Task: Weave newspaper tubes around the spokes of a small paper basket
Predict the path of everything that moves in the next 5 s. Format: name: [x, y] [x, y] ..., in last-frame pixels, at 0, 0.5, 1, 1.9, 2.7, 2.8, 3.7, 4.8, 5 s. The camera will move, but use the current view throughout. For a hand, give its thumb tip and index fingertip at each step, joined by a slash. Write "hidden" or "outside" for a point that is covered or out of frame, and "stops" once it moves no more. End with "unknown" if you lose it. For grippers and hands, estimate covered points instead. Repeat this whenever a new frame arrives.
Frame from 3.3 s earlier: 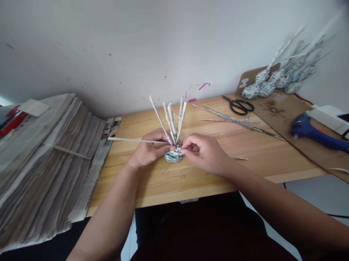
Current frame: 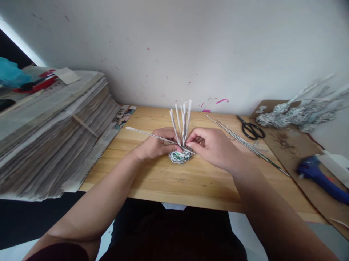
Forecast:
small woven newspaper basket with spokes: [181, 152] [182, 152] [183, 152] [184, 153] [183, 150] [182, 149] [184, 148] [186, 146] [185, 149]
left hand: [184, 152]/[181, 148] [184, 152]/[180, 150] [185, 151]/[183, 150] [183, 153]/[184, 150] [184, 149]/[182, 143] [184, 148]/[177, 139] [185, 143]/[183, 145] [186, 150]/[188, 149] [187, 150]/[180, 149]
right hand: [189, 145]/[187, 146] [188, 150]/[190, 154] [185, 142]/[182, 145] [187, 145]/[186, 145] [189, 146]/[194, 146] [189, 145]/[194, 146] [188, 141]/[191, 138] [187, 148]/[187, 144] [186, 148]/[185, 144]

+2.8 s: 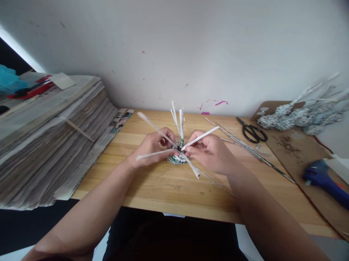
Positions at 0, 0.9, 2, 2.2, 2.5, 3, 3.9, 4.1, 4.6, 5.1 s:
left hand: [180, 153]/[172, 144] [181, 148]/[179, 150] [182, 155]/[184, 154] [183, 155]/[176, 154] [183, 157]/[174, 147] [177, 153]/[176, 144] [180, 157]/[177, 143] [181, 157]/[176, 144] [173, 160]/[182, 148] [184, 160]/[179, 145]
right hand: [185, 150]/[189, 151] [183, 145]/[187, 143] [183, 153]/[183, 149] [182, 153]/[182, 149] [181, 152]/[181, 149] [181, 151]/[180, 145] [178, 152]/[178, 143] [179, 152]/[179, 142] [180, 151]/[181, 146] [178, 153]/[178, 149]

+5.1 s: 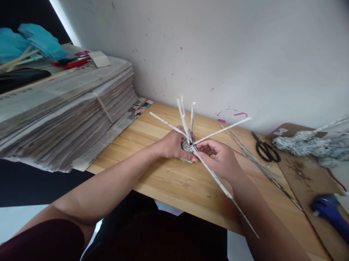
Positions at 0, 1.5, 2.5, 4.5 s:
left hand: [198, 161]/[195, 145] [195, 163]/[199, 145] [192, 154]/[194, 147] [195, 144]/[198, 145]
right hand: [195, 153]/[194, 149] [202, 149]/[196, 147] [199, 151]/[196, 145] unknown

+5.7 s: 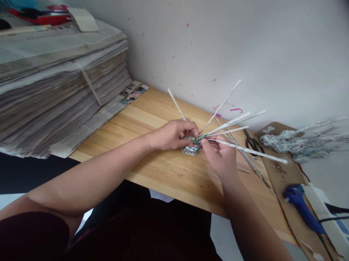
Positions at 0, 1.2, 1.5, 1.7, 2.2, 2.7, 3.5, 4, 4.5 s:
left hand: [193, 144]/[196, 139] [194, 142]/[197, 139] [193, 140]/[196, 140] [193, 139]/[196, 140] [193, 139]/[195, 137] [193, 134]/[195, 137] [196, 140]/[193, 140] stops

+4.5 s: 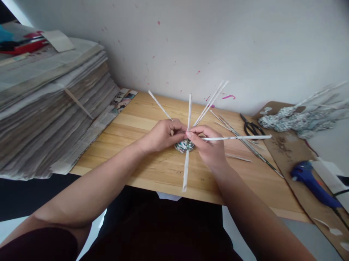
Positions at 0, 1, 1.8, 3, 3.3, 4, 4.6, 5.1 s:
right hand: [187, 132]/[188, 134] [187, 133]/[191, 137] [195, 133]/[193, 135] [190, 145]/[192, 140] [192, 144]/[191, 144] [196, 140]/[195, 143] [191, 144]/[191, 145] [189, 140]/[190, 146]

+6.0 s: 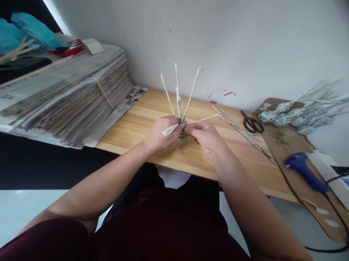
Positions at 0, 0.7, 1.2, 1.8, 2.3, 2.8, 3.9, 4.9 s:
left hand: [183, 124]/[180, 131] [183, 127]/[180, 130] [179, 127]/[180, 130] [181, 130]/[180, 131] [181, 127]/[180, 128] [183, 129]/[183, 129] [182, 128]/[181, 127] [187, 122]/[181, 121]
right hand: [183, 129]/[185, 132] [188, 131]/[187, 132] [188, 131]/[184, 132] [186, 127]/[183, 129] [190, 128]/[184, 127] [187, 122]/[186, 126] [186, 127]/[188, 127] [187, 127]/[188, 128]

